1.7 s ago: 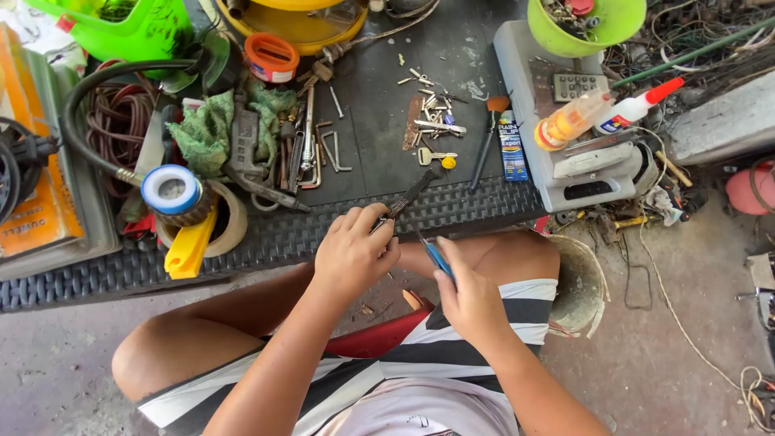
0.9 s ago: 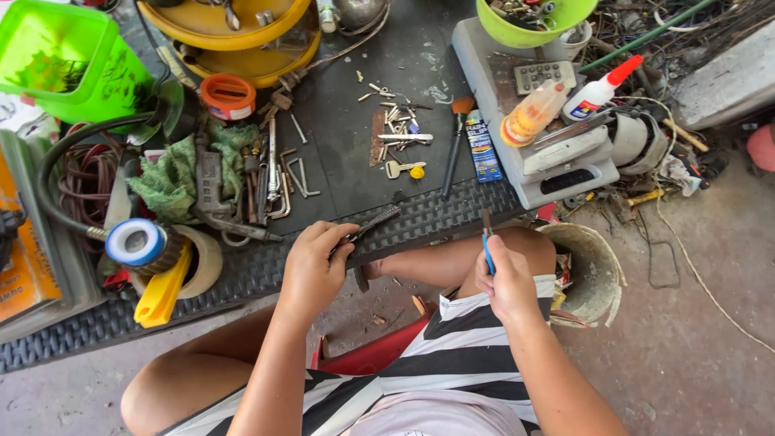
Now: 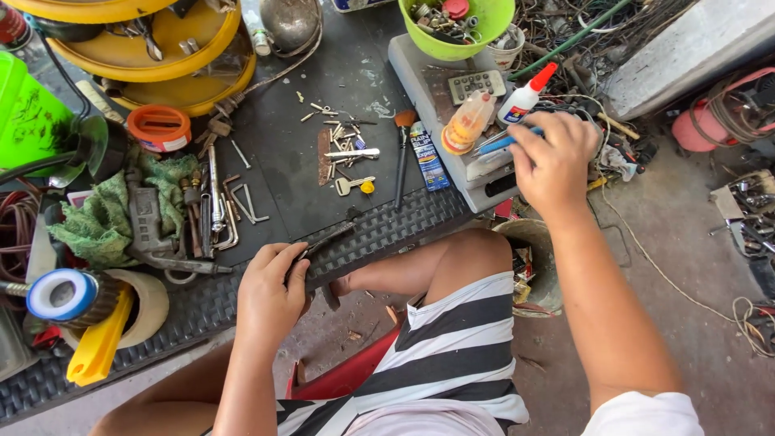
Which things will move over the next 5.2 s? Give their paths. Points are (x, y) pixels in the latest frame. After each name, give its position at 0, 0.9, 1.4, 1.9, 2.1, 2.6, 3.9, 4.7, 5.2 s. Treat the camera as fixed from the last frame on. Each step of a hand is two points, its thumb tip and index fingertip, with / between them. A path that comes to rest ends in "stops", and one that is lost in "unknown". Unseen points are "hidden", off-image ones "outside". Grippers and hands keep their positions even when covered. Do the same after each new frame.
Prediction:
silver snap hook: (298, 257) (296, 282) (315, 320) (340, 316) (348, 313) (340, 308) (332, 310) (339, 310) (342, 336)
dark worn strap: (329, 237) hidden hidden (364, 314) (366, 312) (360, 315) hidden (368, 330) (374, 328)
left hand: (303, 258)/(304, 245) (286, 278)/(300, 280) (303, 323)/(320, 318) (337, 326)/(331, 303) (332, 321)/(341, 302) (335, 310)/(342, 306) (326, 302)/(343, 328) (317, 321)/(340, 313) (325, 351)/(352, 325)
right hand: (510, 138)/(511, 129) (307, 266)/(305, 287) (331, 319)/(331, 329) (350, 322)/(348, 325) (351, 320)/(336, 327) (341, 311)/(337, 326) (341, 318)/(337, 307) (374, 323)/(380, 346) (386, 326)/(372, 315)

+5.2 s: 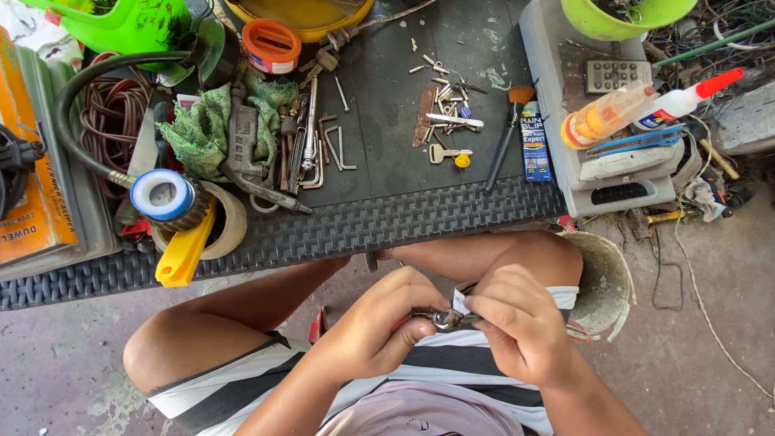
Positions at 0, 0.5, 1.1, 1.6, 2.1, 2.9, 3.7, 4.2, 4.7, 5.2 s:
blue utility knife: (634, 142) (634, 142) (634, 142) (634, 142) (632, 145) (476, 201) (470, 196) (578, 201) (635, 154) (635, 143)
silver snap hook: (434, 317) (440, 311) (436, 265) (398, 193) (392, 200) (379, 195) stops
dark worn strap: (471, 320) (465, 312) (458, 270) (420, 171) (421, 172) (413, 172) stops
left hand: (425, 331)/(445, 309) (433, 307)/(437, 311) (392, 274)/(424, 275) (396, 195)/(396, 188) (397, 198)/(395, 196) (386, 191)/(386, 188) stops
right hand: (480, 320)/(465, 304) (490, 299)/(476, 299) (474, 266)/(470, 255) (652, 152)/(643, 142) (660, 148)/(665, 137) (484, 218)/(477, 215) (479, 212)/(466, 214) (579, 212)/(569, 197) (642, 158)/(649, 139) (700, 124)/(689, 115)

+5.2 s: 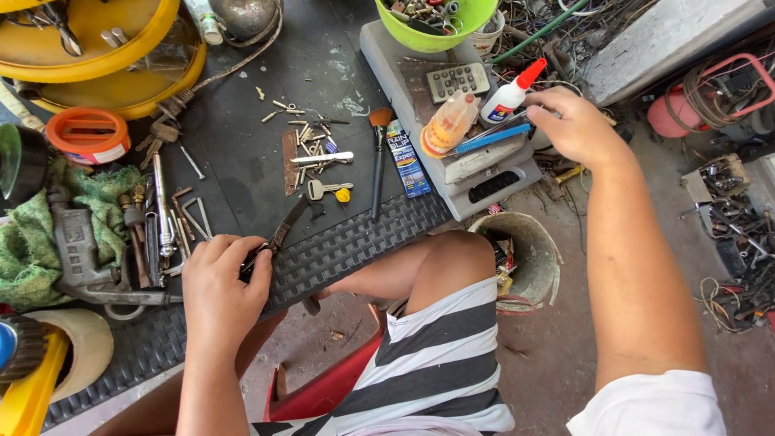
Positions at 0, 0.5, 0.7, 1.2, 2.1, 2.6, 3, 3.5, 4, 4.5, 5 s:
gray metal utility knife: hidden (516, 116) (566, 106) (523, 242) (344, 223) (346, 219) (338, 221) (288, 246) (292, 265) (292, 270) (281, 263)
dark worn strap: (292, 219) (291, 218) (290, 218) (277, 222) (282, 214) (277, 215) (279, 216) (278, 214) (274, 210) (277, 212) (273, 207)
right hand: (534, 106)/(526, 99) (546, 99)/(540, 101) (610, 95)/(612, 99) (525, 294)/(513, 253) (360, 249)/(346, 254) (357, 251)/(343, 244) (356, 245)/(349, 259) (326, 275)/(298, 250) (319, 286)/(290, 263) (321, 293)/(293, 270) (309, 290)/(281, 265)

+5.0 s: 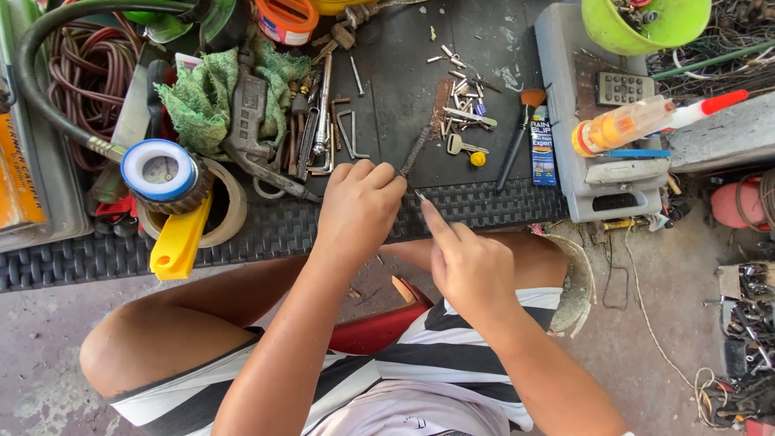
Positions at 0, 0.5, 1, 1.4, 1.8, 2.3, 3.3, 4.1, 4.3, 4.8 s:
gray metal utility knife: (425, 203) (418, 200) (420, 205) (437, 206) (421, 200) (417, 189) (404, 185) (414, 194) (438, 223) (489, 181)
dark worn strap: (415, 150) (421, 152) (421, 157) (412, 140) (412, 139) (413, 145) (419, 149) (392, 130) (413, 142) (416, 149)
left hand: (400, 192)/(399, 189) (397, 189)/(400, 184) (395, 184)/(397, 179) (391, 178)/(391, 173) (390, 177)/(385, 175) (391, 177)/(389, 178) (381, 186)/(391, 177) (382, 188)/(385, 177) (382, 182)/(385, 162) (383, 186)/(391, 173)
right hand: (442, 237)/(426, 205) (436, 233)/(419, 202) (435, 234)/(419, 203) (453, 240)/(443, 206) (435, 230)/(419, 200) (438, 222)/(418, 193) (421, 225)/(407, 187) (430, 232)/(415, 196) (446, 243)/(445, 204) (494, 194)/(495, 225)

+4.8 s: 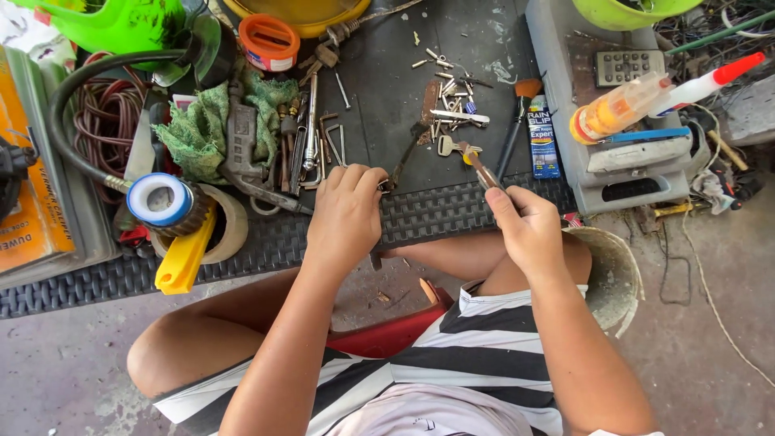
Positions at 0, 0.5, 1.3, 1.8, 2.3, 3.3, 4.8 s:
gray metal utility knife: (486, 177) (510, 175) hidden hidden hidden hidden hidden
silver snap hook: (385, 185) (380, 180) (382, 186) (373, 192) (346, 191) (365, 177) (371, 191)
dark worn strap: (406, 153) (405, 152) (409, 160) (395, 192) (393, 185) (662, 304) hidden
left hand: (376, 192)/(384, 178) (367, 188)/(386, 165) (372, 190)/(391, 172) (364, 194)/(385, 179) (345, 199)/(369, 176) (369, 185)/(375, 167) (377, 197)/(374, 184)
right hand: (491, 190)/(496, 221) (516, 198)/(500, 171) (671, 142)/(674, 128) (403, 201)/(390, 169) (381, 185)/(378, 184) (652, 301)/(663, 293) (388, 189)/(380, 171)

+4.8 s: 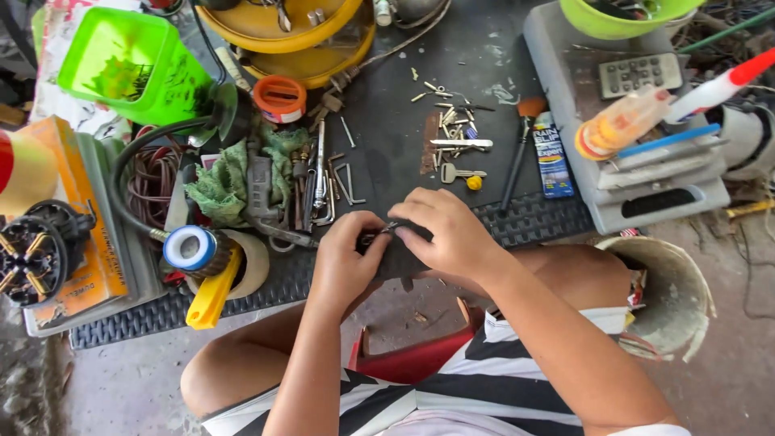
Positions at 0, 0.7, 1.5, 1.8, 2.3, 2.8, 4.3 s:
silver snap hook: (380, 231) (401, 203) (454, 175) (391, 213) hidden hidden (364, 230)
left hand: (387, 236)/(384, 224) (364, 229)/(358, 208) (318, 237)/(326, 218) (315, 239)/(322, 220) (384, 234)/(388, 225) (368, 220)/(371, 218) (324, 103)/(329, 101)
right hand: (395, 229)/(387, 213) (421, 211)/(416, 206) (457, 200)/(458, 193) (413, 228)/(410, 223) (421, 224)/(412, 221) (489, 185)/(492, 171) (478, 187)/(482, 176)

